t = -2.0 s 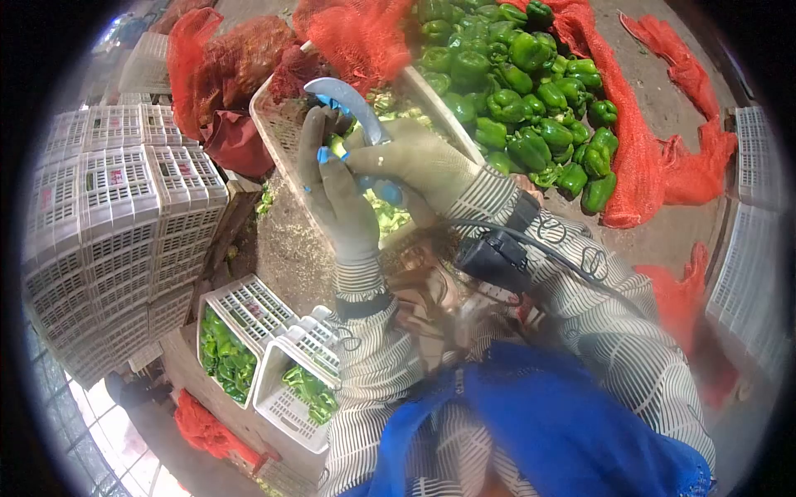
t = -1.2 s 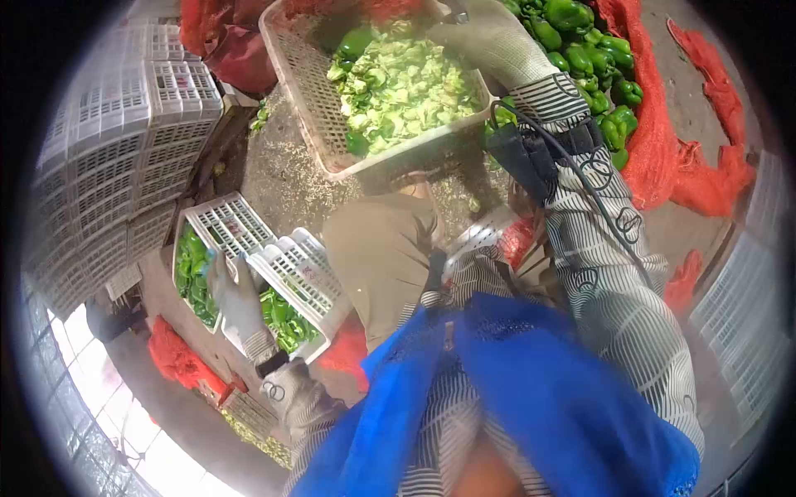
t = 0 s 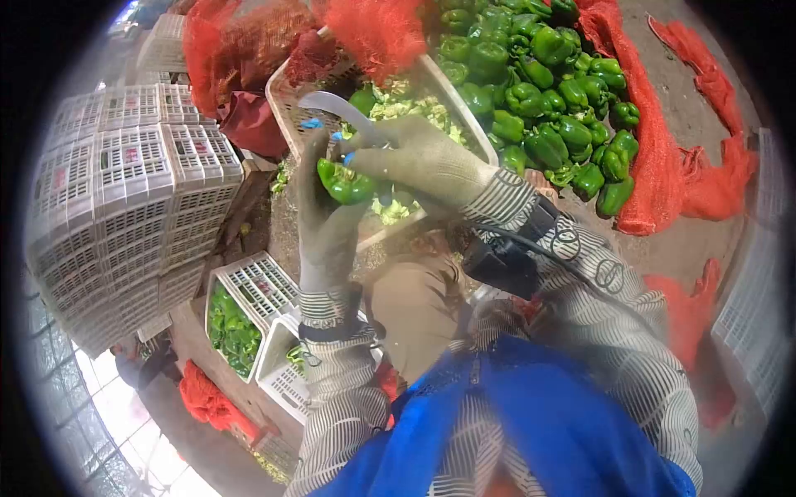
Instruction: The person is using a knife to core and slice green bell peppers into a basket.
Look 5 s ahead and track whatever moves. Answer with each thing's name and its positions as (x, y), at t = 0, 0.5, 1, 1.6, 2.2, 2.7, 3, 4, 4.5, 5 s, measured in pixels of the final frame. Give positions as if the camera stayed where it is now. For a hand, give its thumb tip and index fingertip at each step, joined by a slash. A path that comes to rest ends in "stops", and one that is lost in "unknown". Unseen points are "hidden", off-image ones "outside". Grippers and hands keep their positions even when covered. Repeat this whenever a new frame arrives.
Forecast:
curved knife with blue handle: (358, 121) (351, 148) (349, 164) (333, 151) (342, 107) (297, 223) (357, 166) (501, 67) (485, 82) (433, 174)
small green pepper half: (345, 183) (330, 199) (341, 190) (344, 207) (306, 194) (305, 231) hidden hidden hidden hidden
long green bell pepper: hidden hidden hidden hidden hidden hidden hidden hidden (410, 123) (415, 191)
left hand: (370, 190)/(323, 135) (306, 189)/(312, 144) (313, 191)/(306, 145) (316, 186)/(337, 152) (273, 189)/(286, 157) (328, 221)/(285, 194) (262, 345)/(251, 332) (341, 114)/(339, 112) (421, 118)/(407, 113) (439, 207)/(393, 175)
right hand: (351, 163)/(354, 167) (347, 201)/(343, 194) (353, 216)/(350, 186) (348, 199)/(344, 193) (362, 146)/(365, 124) (321, 252)/(317, 237) (375, 205)/(373, 195) (492, 89)/(485, 72) (498, 104)/(491, 79) (459, 196)/(453, 182)

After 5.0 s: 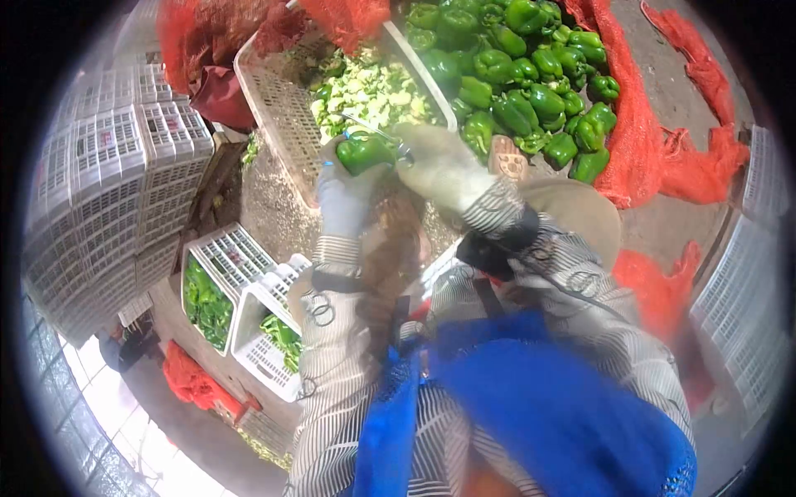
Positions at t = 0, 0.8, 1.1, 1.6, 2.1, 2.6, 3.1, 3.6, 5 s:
curved knife with blue handle: (379, 134) (374, 173) (389, 176) (392, 182) (339, 85) (407, 35) (410, 40) (353, 18) (299, 69)
long green bell pepper: (366, 153) (367, 173) (367, 173) (367, 153) (366, 113) (367, 87) (359, 75) (274, 57) (245, 121)
left hand: (389, 168)/(344, 137) (383, 193)/(323, 169) (378, 196)/(325, 169) (381, 160)/(339, 141) (287, 107)/(281, 99) (362, 102)/(353, 99) (368, 69)/(368, 75) (265, 80)/(267, 49) (260, 108)/(241, 105)
right hand: (406, 155)/(401, 142) (402, 195)/(405, 193) (399, 195)/(403, 189) (406, 194)/(409, 196) (358, 119)/(359, 105) (423, 68)/(425, 52) (431, 64)/(429, 45) (325, 75)/(325, 74) (304, 112)/(294, 99)

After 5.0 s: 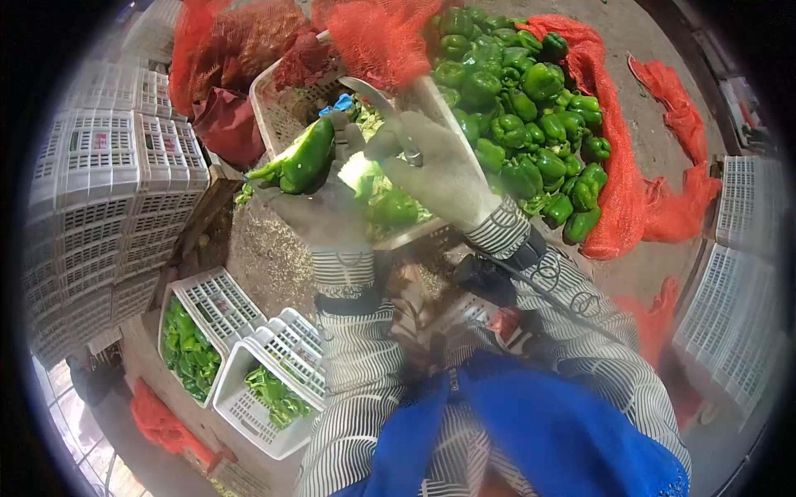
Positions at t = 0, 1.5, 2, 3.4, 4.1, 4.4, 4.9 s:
curved knife with blue handle: (389, 114) (420, 85) (369, 133) (426, 110) (463, 120) (465, 111) (439, 139)
long green bell pepper: (302, 158) (312, 159) (352, 163) (145, 334) hidden hidden hidden
round green bell pepper: (393, 209) (393, 209) (393, 209) (393, 209) (393, 209) (403, 209) (401, 180)
left hand: (332, 147)/(297, 137) (257, 171)/(296, 113) (324, 168)/(341, 115) (136, 337)/(120, 315) (407, 195)/(390, 182) (410, 203)/(397, 188) (430, 207)/(366, 141)
right hand: (388, 164)/(376, 147) (387, 148)/(377, 120) (364, 185)/(366, 179) (439, 145)/(437, 124) (474, 135)/(473, 128) (476, 129)/(477, 123) (438, 200)/(410, 151)

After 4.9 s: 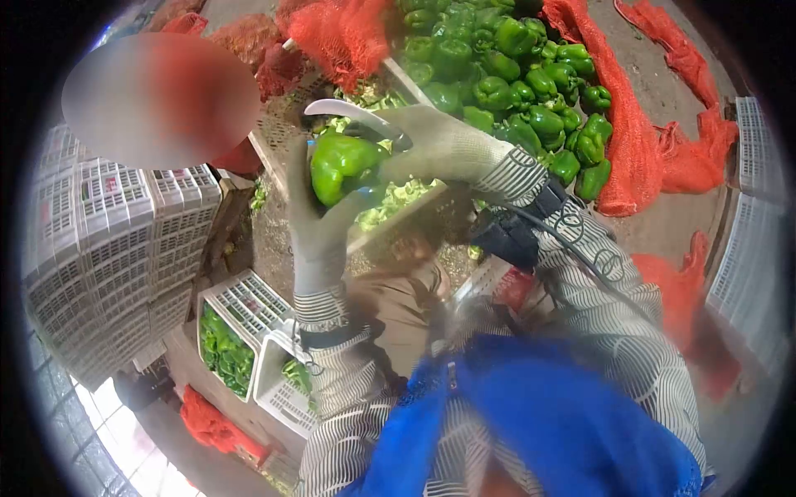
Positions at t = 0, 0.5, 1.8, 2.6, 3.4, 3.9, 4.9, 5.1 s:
curved knife with blue handle: (371, 121) (406, 192) (424, 211) hidden (444, 234) (360, 157) (305, 90) (293, 135)
round green bell pepper: (345, 168) (398, 212) (398, 214) (408, 221) (406, 215) (350, 184) (264, 179) (281, 167)
left hand: (369, 188)/(309, 140) (420, 228)/(349, 196) (429, 236)/(367, 201) (422, 241)/(380, 204) (419, 239)/(383, 200) (371, 206)/(324, 155) (245, 191)/(251, 156) (264, 174)/(262, 140)
right hand: (377, 180)/(349, 139) (437, 213)/(435, 210) (438, 222)/(443, 220) (440, 230)/(443, 226) (475, 258)/(475, 250) (369, 200)/(358, 144) (303, 155)/(300, 126) (300, 194)/(293, 157)

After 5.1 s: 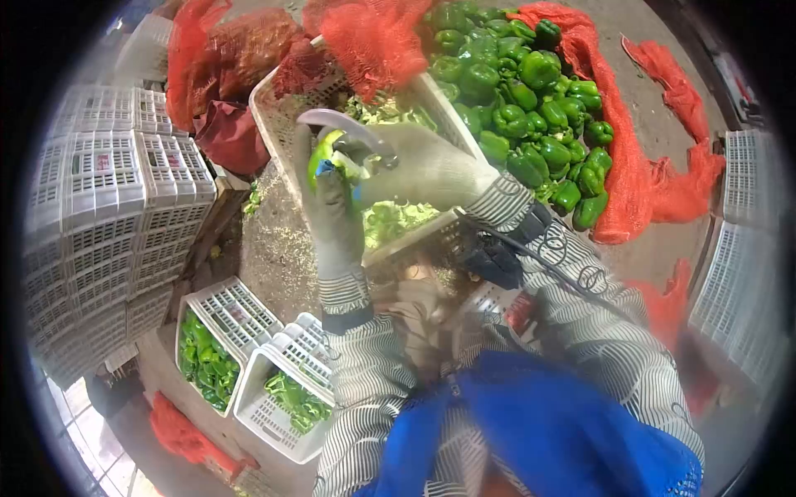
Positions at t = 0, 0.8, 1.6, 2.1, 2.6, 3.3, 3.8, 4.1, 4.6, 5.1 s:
curved knife with blue handle: (358, 130) (367, 99) (341, 112) (320, 155) (303, 195) (462, 95) (495, 88) (490, 88) (445, 107) (412, 122)
round green bell pepper: (336, 164) (293, 194) (306, 189) (336, 188) (321, 215) hidden hidden hidden hidden hidden
hollow green pepper half: hidden (418, 194) (418, 194) (418, 194) (418, 194) (418, 194) (455, 162) (470, 150) (501, 117) (448, 121)
left hand: (325, 167)/(309, 131) (238, 200)/(280, 151) (247, 198)/(287, 150) (283, 182)/(322, 154) (271, 207)/(302, 169) (279, 288)/(253, 269) (450, 180)/(427, 173) (445, 146)/(430, 146) (431, 138)/(413, 119) (400, 142)/(407, 141)
right hand: (361, 196)/(348, 155) (368, 146)/(358, 123) (357, 156)/(341, 131) (355, 166)/(352, 145) (348, 217)/(331, 200) (462, 127)/(465, 111) (514, 110)/(512, 106) (503, 117)/(497, 95) (444, 159)/(426, 110) (419, 169)/(381, 117)

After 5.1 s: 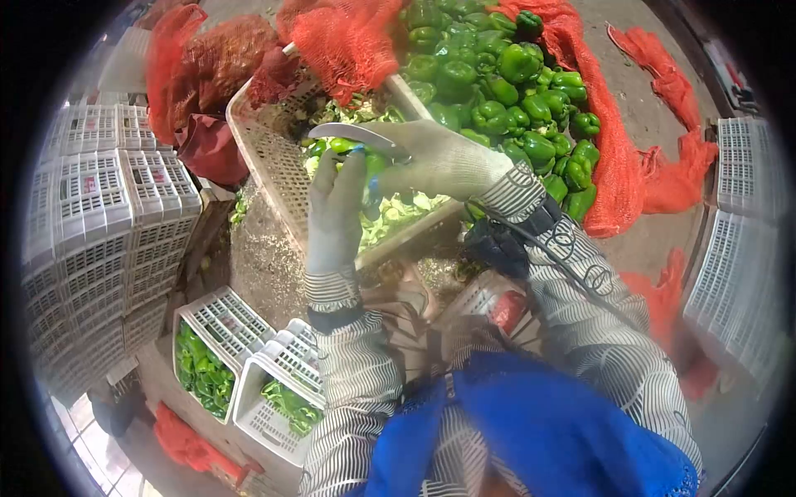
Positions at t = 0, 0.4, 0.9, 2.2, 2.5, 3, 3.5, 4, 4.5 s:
curved knife with blue handle: (367, 137) (418, 71) (342, 155) (452, 85) (458, 81) (440, 88) (389, 126) (520, 141) (641, 223)
dark green pepper piece: (318, 145) (318, 145) (318, 145) (318, 145) (318, 145) (359, 141) (299, 159) hidden hidden
hollow green pepper half: (354, 162) (373, 116) (234, 363) hidden hidden hidden hidden hidden hidden
left hand: (358, 157)/(368, 154) (348, 178)/(323, 152) (236, 327)/(219, 310) (393, 149)/(393, 146) (369, 159)/(367, 130) (366, 152)/(364, 152) (304, 276)/(292, 232) (268, 408)/(241, 399) (552, 246)/(557, 206)
right hand: (377, 186)/(336, 134) (405, 116)/(393, 93) (350, 206)/(329, 165) (472, 110)/(466, 96) (478, 112)/(472, 93) (450, 110)/(451, 96) (394, 181)/(369, 135) (534, 204)/(508, 158) (629, 222)/(623, 215)

